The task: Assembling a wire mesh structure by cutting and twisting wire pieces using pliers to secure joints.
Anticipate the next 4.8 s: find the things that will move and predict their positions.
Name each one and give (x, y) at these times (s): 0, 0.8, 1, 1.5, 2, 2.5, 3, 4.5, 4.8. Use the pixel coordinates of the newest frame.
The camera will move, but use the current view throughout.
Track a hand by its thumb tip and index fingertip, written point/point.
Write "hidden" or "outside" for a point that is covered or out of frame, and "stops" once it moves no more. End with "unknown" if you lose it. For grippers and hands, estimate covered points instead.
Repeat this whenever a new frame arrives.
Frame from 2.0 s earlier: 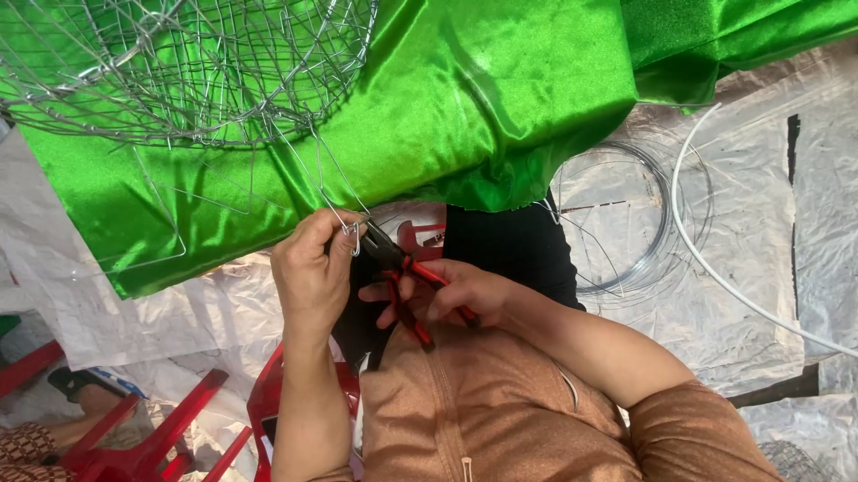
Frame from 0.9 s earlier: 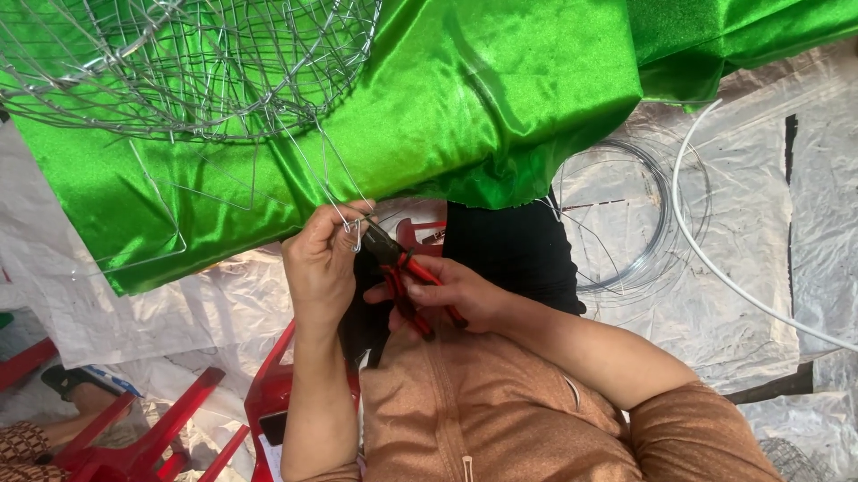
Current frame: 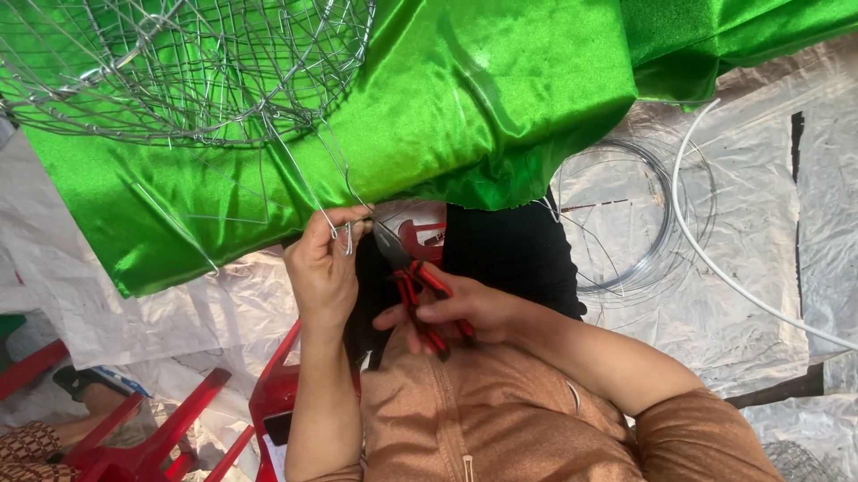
red and black pliers: (408, 272) (464, 99) (452, 91) (469, 92) (469, 92) (469, 92) (469, 92) (495, 152) (378, 261)
bent wire with looped end: (335, 230) (386, 137) (386, 137) (395, 139) (394, 171) (304, 227) (281, 239) (294, 238) (292, 238)
left hand: (356, 220)/(362, 217) (363, 187)/(366, 160) (369, 171)/(375, 141) (388, 151)/(396, 127) (414, 162)/(409, 143) (358, 211)/(348, 219) (335, 233)/(319, 237) (342, 234)/(329, 234) (343, 230)/(335, 227)
right hand: (423, 315)/(396, 278) (464, 155)/(484, 85) (438, 158)/(440, 116) (401, 138)/(406, 116) (399, 146)/(408, 133) (385, 204)/(365, 186) (355, 224)/(344, 221) (530, 193)/(528, 205) (450, 318)/(413, 306)

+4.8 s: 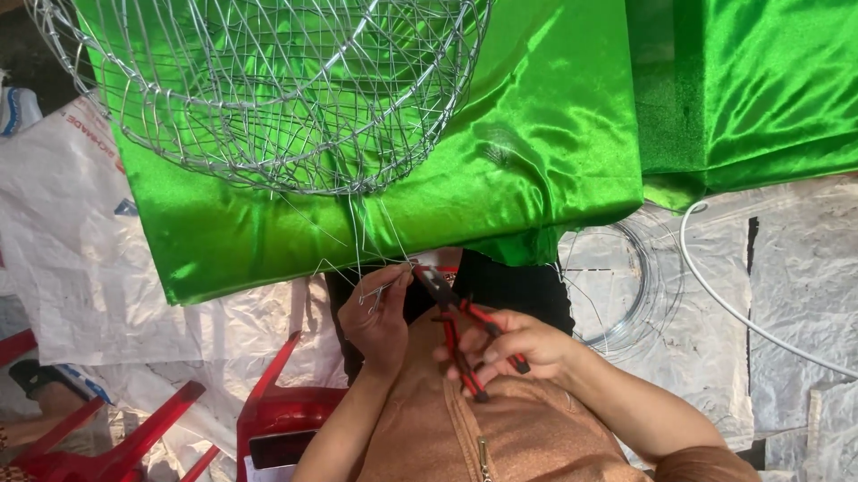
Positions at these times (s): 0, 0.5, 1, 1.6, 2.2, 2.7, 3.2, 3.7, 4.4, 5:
red and black pliers: (453, 308) (449, 305) (451, 304) (444, 306) (474, 298) (458, 294) (453, 286) (451, 286) (462, 289) (486, 282)
bent wire with looped end: (362, 274) (365, 280) (365, 280) (381, 274) (377, 280) (379, 280) (378, 284) (377, 285) (396, 282) (384, 324)
left hand: (405, 274)/(399, 271) (409, 271)/(403, 272) (403, 270)/(401, 271) (416, 270)/(417, 268) (411, 278)/(410, 273) (407, 280)/(405, 275) (404, 280)/(401, 274) (409, 278)/(404, 273) (412, 275)/(406, 268) (409, 255)/(385, 225)
right hand: (487, 360)/(459, 346) (470, 362)/(454, 349) (485, 357)/(486, 340) (459, 364)/(455, 354) (499, 345)/(476, 318) (486, 338)/(465, 308) (479, 318)/(462, 293) (475, 317)/(461, 295) (489, 323)/(467, 298) (497, 323)/(481, 299)

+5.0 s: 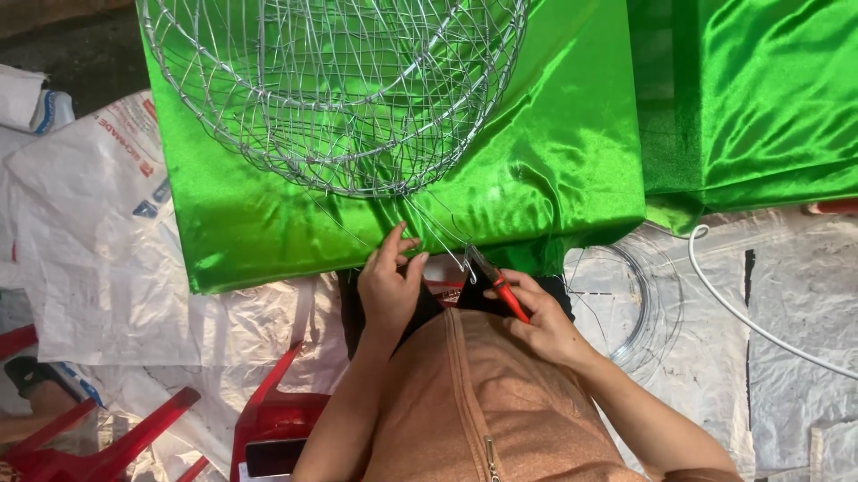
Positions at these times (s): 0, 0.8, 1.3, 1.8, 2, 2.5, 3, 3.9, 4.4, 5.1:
red and black pliers: (497, 281) (420, 269) (398, 252) (388, 250) (388, 244) (392, 246) (380, 284) (553, 153) (546, 163) (546, 163)
thin wire offcut: hidden (322, 286) (313, 293) (295, 290) (296, 289) (286, 291) (283, 224) (251, 186) stops
left hand: (424, 255)/(403, 225) (389, 253)/(393, 246) (376, 252)/(377, 246) (367, 251)/(370, 249) (367, 250)/(371, 250) (368, 250)/(372, 249) (276, 248)/(281, 254) (139, 94)/(66, 78) (446, 285)/(436, 258) (428, 256)/(428, 251)
right hand: (505, 325)/(490, 301) (420, 318)/(407, 275) (393, 304)/(386, 269) (396, 315)/(381, 272) (385, 302)/(388, 271) (382, 292)/(378, 274) (389, 324)/(385, 283) (538, 197)/(575, 152) (483, 244)/(479, 212) (456, 224)/(439, 216)

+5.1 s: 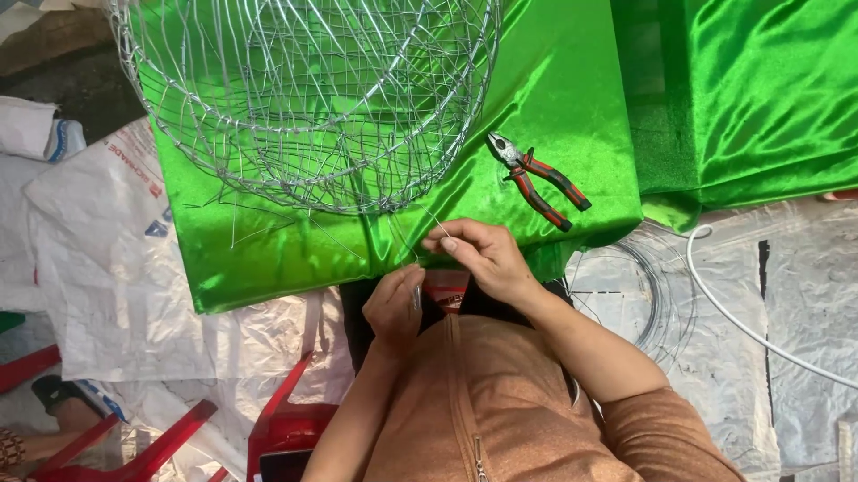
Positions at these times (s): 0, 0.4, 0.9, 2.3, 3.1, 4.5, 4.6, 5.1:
wire mesh cage: (308, 91) (308, 91) (308, 91) (279, 33) outside outside outside outside
bent wire with looped end: (417, 278) (415, 284) (406, 290) (313, 234) (204, 140) (250, 127) (249, 118) (299, 114)
left hand: (421, 272)/(421, 267) (428, 275)/(430, 268) (414, 281)/(418, 281) (363, 238)/(363, 238) (234, 128)/(217, 46) (318, 160)/(239, 84) (324, 140)/(241, 71) (362, 171)/(269, 69)
right hand: (443, 241)/(426, 234) (418, 228)/(396, 226) (456, 267)/(441, 236) (437, 101)/(423, 94) (474, 5)/outside (330, 235)/(351, 94) (311, 230)/(367, 70) (355, 117)/(363, 27)

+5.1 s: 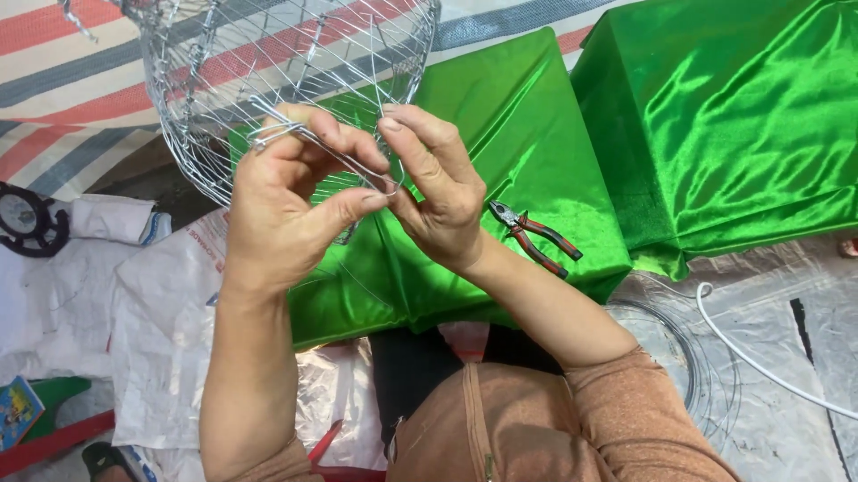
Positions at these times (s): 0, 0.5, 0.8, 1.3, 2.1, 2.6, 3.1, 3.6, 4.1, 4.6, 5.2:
wire mesh cage: (284, 87) (256, 101) (265, 97) (334, 57) (307, 83) (311, 72) (324, 51) (340, 52) (315, 57) (316, 56) (331, 60)
bent wire with looped end: (355, 166) (335, 169) (390, 175) (419, 181) (413, 150) (391, 151) (411, 167) (449, 128) (445, 88) (473, 113) (476, 129)
left hand: (386, 198)/(342, 147) (373, 190)/(362, 177) (417, 189)/(405, 186) (423, 187)/(389, 145) (416, 148)/(376, 98) (397, 149)/(355, 110) (417, 154)/(386, 124) (463, 136)/(441, 96) (455, 79)/(421, 47) (462, 65)/(468, 47) (483, 108)/(493, 106)
right hand: (384, 174)/(388, 127) (402, 155)/(415, 35) (408, 121)/(446, 9) (526, 60)/(505, 46) outside (468, 52)/(444, 30) (399, 145)/(409, 158) (443, 199)/(447, 190) (476, 312)/(458, 314) (624, 350)/(561, 362) (748, 198)/(703, 249)

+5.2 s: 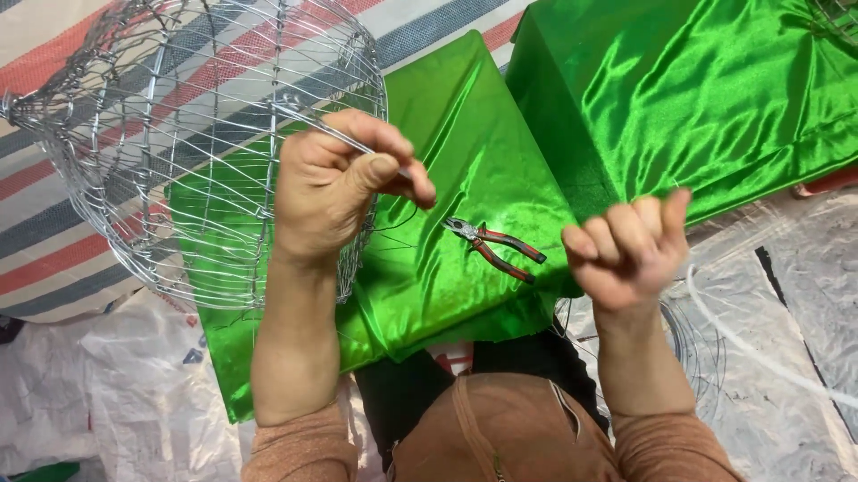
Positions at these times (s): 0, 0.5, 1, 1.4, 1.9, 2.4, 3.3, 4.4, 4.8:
wire mesh cage: (214, 147) (222, 142) (205, 150) (182, 205) (187, 244) (266, 184) (201, 245) (205, 270) (202, 266)
bent wire with looped end: (402, 174) (413, 146) (385, 167) (347, 291) (342, 295) (380, 250) (305, 284) (309, 324) (306, 321)
left hand: (398, 163)/(410, 156) (397, 108)/(402, 107) (374, 147)/(389, 156) (311, 289)/(337, 269) (108, 273)/(88, 250) (195, 192)/(191, 188) (277, 297)/(271, 297) (283, 321)/(287, 336) (286, 352)/(267, 323)
right hand: (688, 195)/(655, 252) (630, 220)/(595, 213) (383, 214)/(381, 199) (351, 307)/(345, 297) (354, 297)/(347, 294) (402, 267)/(390, 257) (327, 287)/(313, 282) (306, 324)/(330, 337) (317, 330)/(293, 329)

